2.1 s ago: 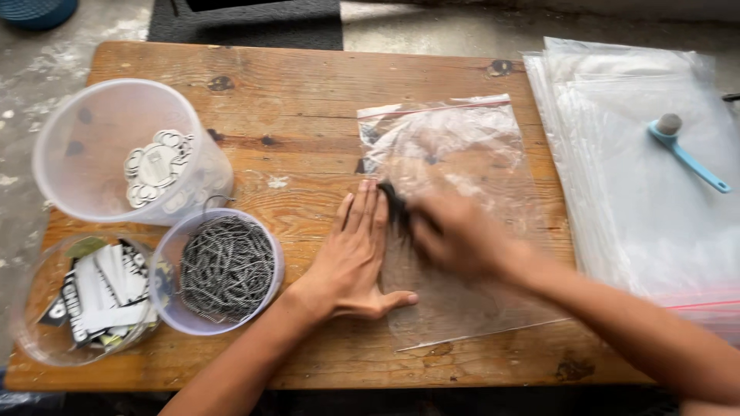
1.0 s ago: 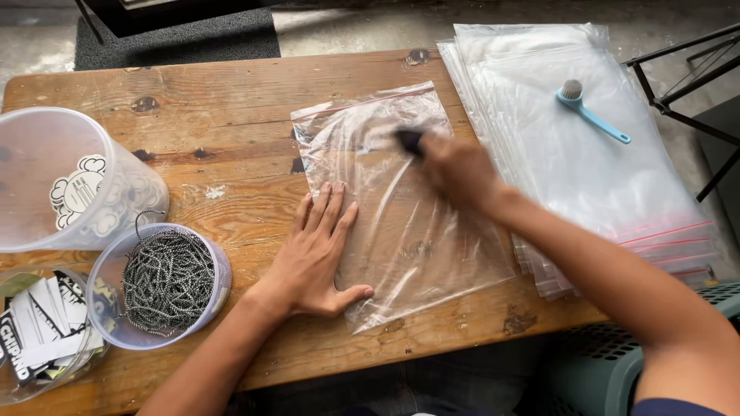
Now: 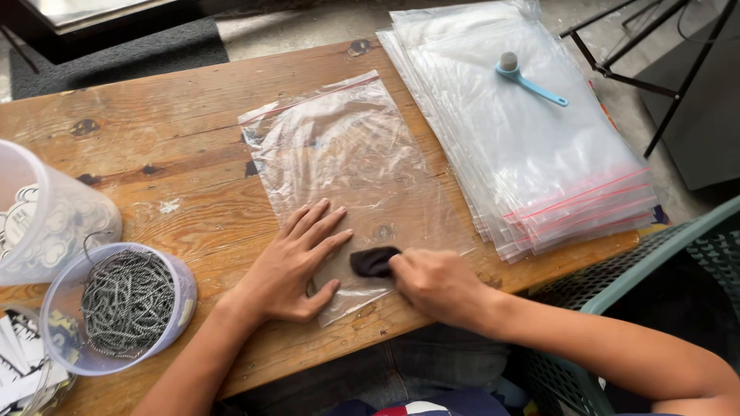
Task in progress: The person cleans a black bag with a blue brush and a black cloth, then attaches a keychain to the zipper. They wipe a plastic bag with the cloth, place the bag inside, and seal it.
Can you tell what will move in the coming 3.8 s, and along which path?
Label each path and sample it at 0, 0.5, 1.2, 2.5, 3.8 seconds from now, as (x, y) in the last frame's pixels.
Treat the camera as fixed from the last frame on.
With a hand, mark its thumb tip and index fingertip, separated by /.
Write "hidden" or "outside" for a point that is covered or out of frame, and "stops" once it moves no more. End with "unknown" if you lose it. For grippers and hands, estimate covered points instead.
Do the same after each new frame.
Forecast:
black cloth: (375, 262) (466, 167) (489, 116) stops
clear zip plastic bag: (350, 191) (345, 193) (363, 128) (347, 157) (346, 171)
left hand: (335, 288)/(354, 235) (347, 290)/(361, 257) (228, 134)/(235, 128) (347, 252)/(342, 254) (349, 283)/(350, 263)
right hand: (398, 276)/(400, 272) (478, 156)/(480, 149) (574, 189)/(430, 180) (407, 176)/(416, 142) (395, 243)/(395, 237)

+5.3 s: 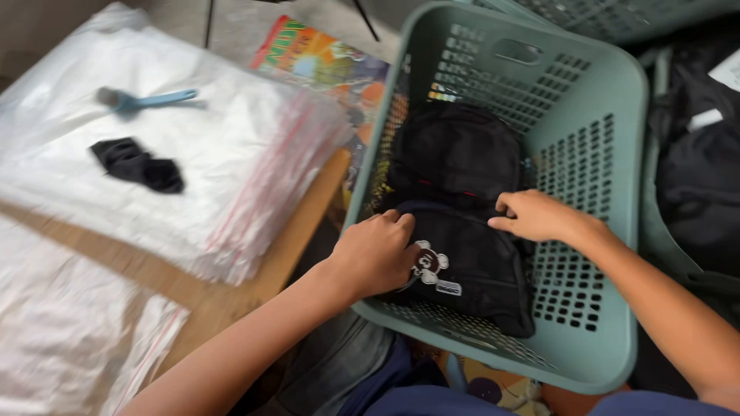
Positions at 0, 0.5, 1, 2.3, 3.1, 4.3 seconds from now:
black bag with bear keychain: (460, 268) (457, 267) (459, 242) (88, 387) (105, 409) (141, 401)
left hand: (413, 251)/(403, 237) (400, 266)/(397, 235) (321, 216)/(341, 173) outside (29, 408)/outside (44, 406)/outside
right hand: (489, 221)/(499, 210) (489, 236)/(497, 219) (523, 187)/(500, 173) (94, 328)/(118, 293) (40, 375)/(53, 319) (18, 365)/(30, 321)

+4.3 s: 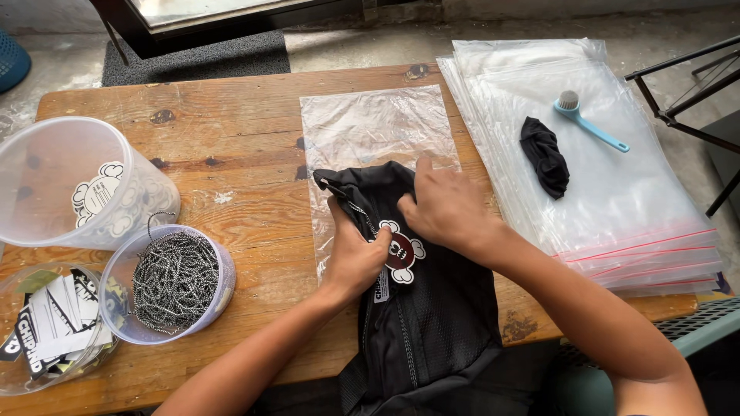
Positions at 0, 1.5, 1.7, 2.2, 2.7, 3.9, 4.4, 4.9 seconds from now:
clear zip plastic bag: (376, 144) (376, 144) (384, 185) (392, 180) (399, 135) (352, 134) (347, 138) (377, 138)
black bag with bear keychain: (422, 289) (461, 286) (484, 298) (495, 296) (495, 293) (430, 279) (424, 278) (432, 271)
left hand: (386, 231)/(358, 197) (377, 245)/(383, 218) (387, 298)/(384, 275) (382, 277)/(377, 277) (411, 202)/(411, 203) (398, 204)/(400, 202) (389, 223)/(387, 219) (390, 251)/(357, 213)
right hand: (403, 196)/(424, 179) (452, 248)/(463, 200) (478, 250)/(484, 204) (500, 251)/(491, 199) (489, 271)/(467, 214) (431, 202)/(435, 184) (445, 193)/(449, 163) (477, 203)/(476, 174)

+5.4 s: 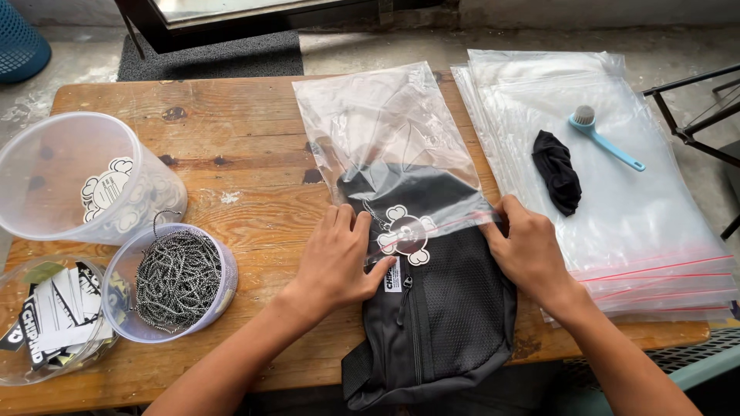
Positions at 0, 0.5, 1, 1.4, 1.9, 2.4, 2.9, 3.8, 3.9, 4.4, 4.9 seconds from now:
black bag with bear keychain: (430, 287) (424, 286) (422, 283) (415, 270) (409, 253) (404, 237) (401, 223) (397, 207) (397, 205) (397, 200) (398, 189)
left hand: (389, 265)/(364, 230) (381, 262)/(358, 229) (380, 273)/(354, 238) (382, 283)/(351, 242) (382, 280)/(353, 243) (380, 268)/(355, 246) (377, 267)/(352, 251) (369, 269)/(352, 253) (371, 266)/(354, 251) (359, 269)/(347, 259) (361, 304)/(350, 261)
right hand: (478, 217)/(494, 222) (486, 220)/(496, 225) (483, 227)/(490, 219) (482, 250)/(483, 215) (477, 259)/(485, 221) (471, 241)/(486, 218) (475, 228)/(485, 221) (461, 260)/(481, 231) (458, 260)/(481, 231) (445, 274)/(467, 217) (475, 243)/(477, 230)

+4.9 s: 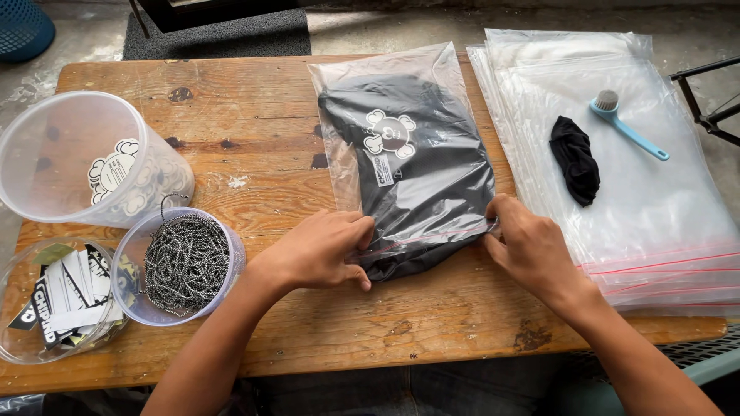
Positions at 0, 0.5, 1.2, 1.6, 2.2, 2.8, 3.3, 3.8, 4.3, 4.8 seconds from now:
black bag with bear keychain: (410, 176) (415, 164) (413, 155) (411, 152) (410, 153) (412, 154) (411, 141) stops
brand name sticker: hidden hidden hidden hidden hidden hidden hidden (22, 309) (14, 316) (268, 222)
left hand: (371, 293)/(360, 249) (365, 270)/(362, 243) (354, 246)/(352, 230) (361, 251)/(357, 234) (356, 257)/(363, 239) (362, 269)/(370, 248) (136, 308)/(131, 310) outside (18, 320)/outside (224, 228)/(221, 232)
right hand: (489, 233)/(492, 219) (494, 230)/(490, 215) (498, 237)/(496, 214) (490, 239)/(486, 225) (479, 229)/(473, 227) (490, 251)/(482, 244) (260, 302)/(272, 292) (103, 321)/(98, 294) (43, 306)/(58, 308) (305, 223)/(300, 210)

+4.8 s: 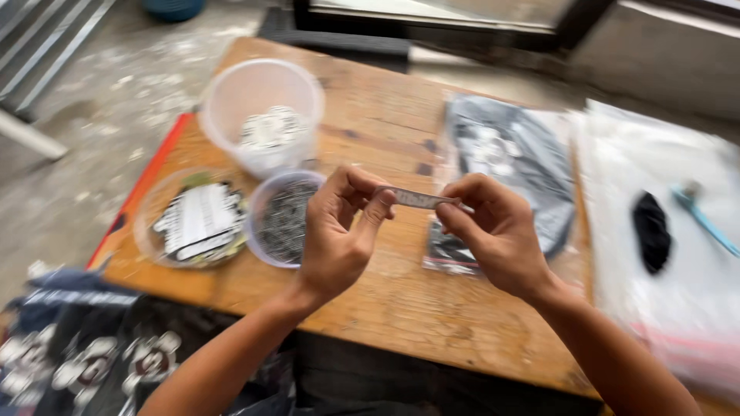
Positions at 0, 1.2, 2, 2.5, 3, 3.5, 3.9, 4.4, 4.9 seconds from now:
clear zip plastic bag: (506, 179) (502, 183) (493, 188) stops
black bag with bear keychain: (509, 176) (505, 179) (495, 187) stops
brand name sticker: (417, 199) (510, 194) (514, 198) stops
left hand: (390, 192)/(386, 195) (506, 251)/(509, 253) (491, 272)/(488, 252) (484, 274)/(486, 253) (477, 274)/(484, 255) (476, 276)/(485, 257) (477, 276)/(485, 257) (483, 276)/(486, 257) (484, 276)/(487, 258)
right hand: (441, 209)/(438, 198) (471, 243)/(497, 274) (594, 295)/(591, 292) (596, 286)/(594, 290) (581, 290)/(590, 289) (587, 281)/(589, 298) (579, 282)/(578, 289) (573, 280)/(572, 287) (568, 280)/(568, 287)

